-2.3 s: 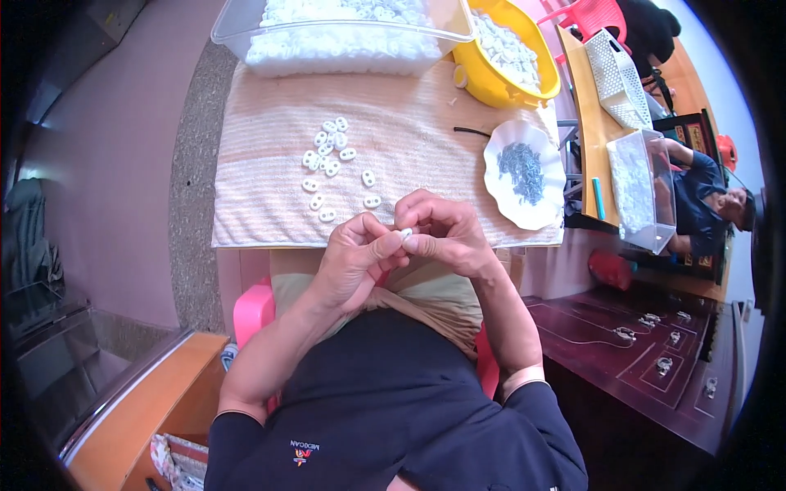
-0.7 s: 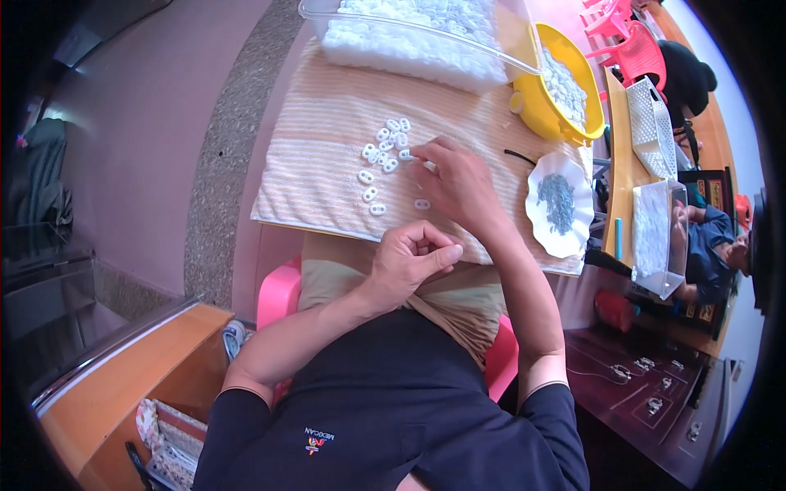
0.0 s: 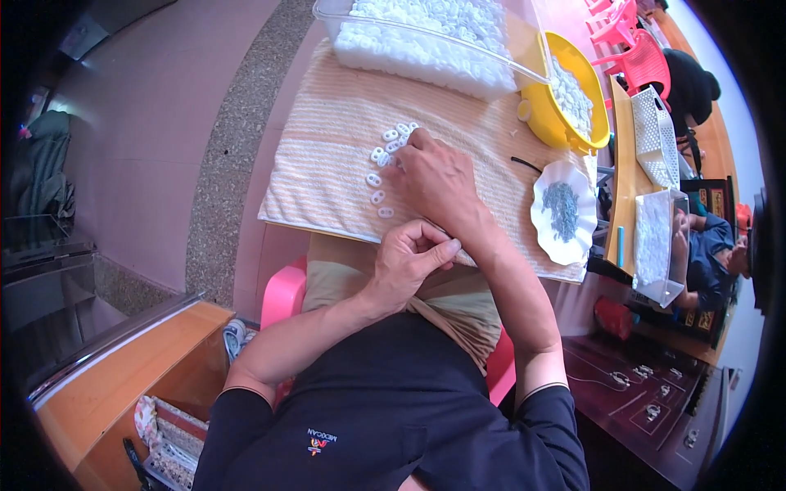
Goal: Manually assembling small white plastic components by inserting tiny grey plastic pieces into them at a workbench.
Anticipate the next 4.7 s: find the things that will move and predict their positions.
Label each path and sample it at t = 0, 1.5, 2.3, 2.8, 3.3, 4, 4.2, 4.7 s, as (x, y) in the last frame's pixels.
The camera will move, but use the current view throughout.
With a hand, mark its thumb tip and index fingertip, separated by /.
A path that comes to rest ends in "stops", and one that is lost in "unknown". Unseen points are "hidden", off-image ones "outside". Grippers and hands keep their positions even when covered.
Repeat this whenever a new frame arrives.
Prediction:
small white plastic insert: hidden (452, 241) (457, 248) hidden hidden (460, 252) (466, 258) (468, 257)
tiny grey spring: hidden hidden hidden hidden hidden (554, 254) (513, 254) (470, 258)
right hand: (396, 170)/(407, 164) (529, 238)/(534, 232) (541, 254)/(558, 239) (546, 260)/(556, 248) (550, 261)/(554, 257) (553, 257)/(556, 255) (519, 259)/(517, 256) (473, 264)/(473, 258)

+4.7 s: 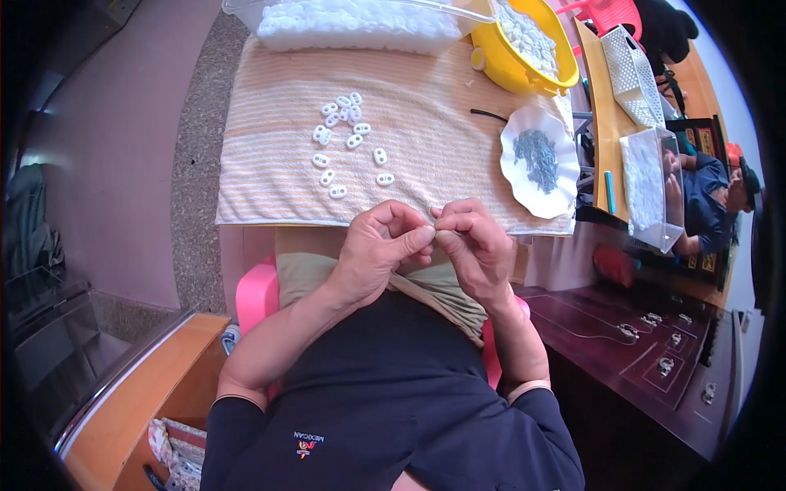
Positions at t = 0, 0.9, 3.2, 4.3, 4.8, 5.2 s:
small white plastic insert: (432, 226) hidden (415, 211) (414, 209) (413, 213) (401, 198)
tiny grey spring: (436, 226) hidden (421, 214) (419, 211) (422, 201) (424, 192)
left hand: (427, 231)/(424, 226) (423, 224)/(419, 219) (409, 214)/(414, 202) (409, 214)/(413, 203) (411, 215)/(414, 205) (395, 205)/(396, 192)
right hand: (441, 232)/(440, 226) (442, 217)/(438, 216) (427, 210)/(424, 211) (425, 207)/(422, 210) (423, 208)/(420, 217) (431, 192)/(424, 188)

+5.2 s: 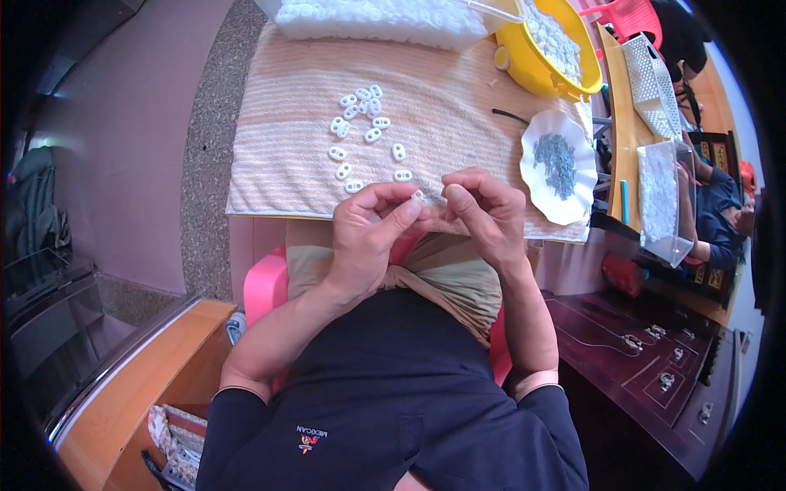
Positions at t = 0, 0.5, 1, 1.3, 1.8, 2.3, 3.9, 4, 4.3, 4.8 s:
white oval two-hole cord lock housing: (403, 176) hidden hidden hidden hidden hidden (439, 188) stops
small white plastic insert: (419, 196) (401, 181) (400, 180) (405, 182) (410, 187) (412, 188) (420, 195) stops
tiny grey spring: (442, 191) (411, 178) hidden hidden hidden hidden hidden hidden hidden hidden
left hand: (412, 203)/(414, 189) (393, 188)/(394, 172) (392, 187)/(392, 171) (395, 189)/(395, 173) (404, 194)/(402, 178) (405, 195)/(405, 180) (412, 197)/(416, 187) stops
right hand: (450, 192)/(442, 188) (412, 183)/(415, 176) (420, 185)/(421, 174) (441, 180)/(439, 169) (463, 179)/(453, 165) (452, 187)/(447, 171) (442, 200)/(432, 175) (442, 200)/(432, 175) unknown

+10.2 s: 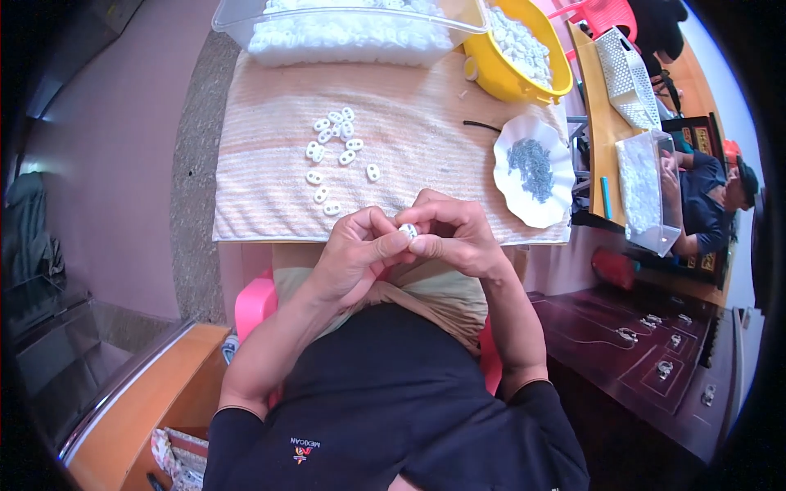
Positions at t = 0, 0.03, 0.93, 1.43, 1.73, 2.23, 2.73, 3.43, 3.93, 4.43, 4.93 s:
left hand: (400, 232)/(394, 236) (400, 234)/(393, 237) (396, 219)/(393, 224) (401, 224)/(397, 230) (409, 228)/(404, 231) (390, 214)/(381, 215) (320, 147)/(308, 129) (323, 138)/(320, 127) (334, 137)/(327, 124) (337, 137)/(338, 128) (366, 179)/(367, 169)
right hand: (411, 246)/(399, 221) (411, 247)/(400, 222) (480, 154)/(483, 136) (451, 171)/(450, 166) (457, 179)/(451, 173) (460, 212)/(464, 205) (445, 222)/(449, 217) (440, 228)/(444, 224) (437, 230)/(442, 228) (435, 235)/(436, 226) (439, 227)/(440, 221)

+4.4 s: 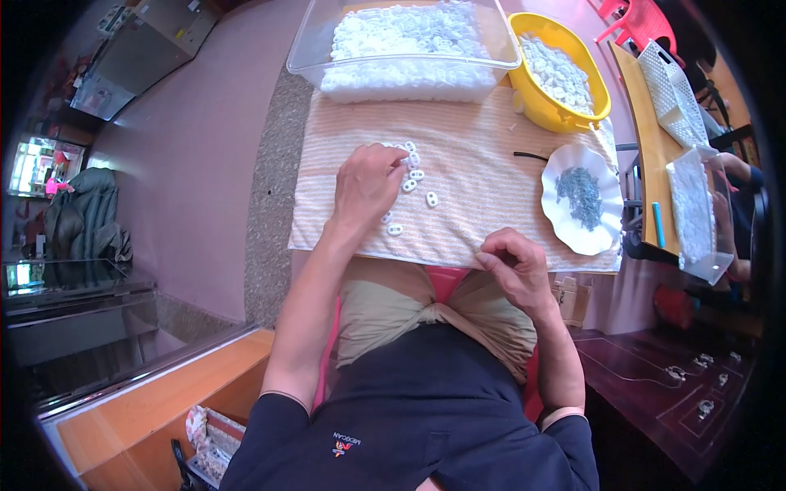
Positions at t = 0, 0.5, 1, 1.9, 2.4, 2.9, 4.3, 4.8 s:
small white plastic insert: hidden (424, 196) (472, 227) (480, 241) (477, 238) (475, 241) stops
tiny grey spring: hidden hidden (494, 238) hidden hidden hidden (476, 240) (476, 241)
left hand: (402, 167)/(402, 159) (424, 204)/(425, 195) (464, 226)/(476, 220) (473, 244)/(486, 234) (467, 239)/(476, 232) (466, 242)/(472, 236) stops
right hand: (486, 259)/(488, 250) (490, 251)/(491, 246) (499, 239)/(500, 234) (482, 243)/(489, 238) (482, 238)/(483, 235) (479, 246)/(479, 243) stops

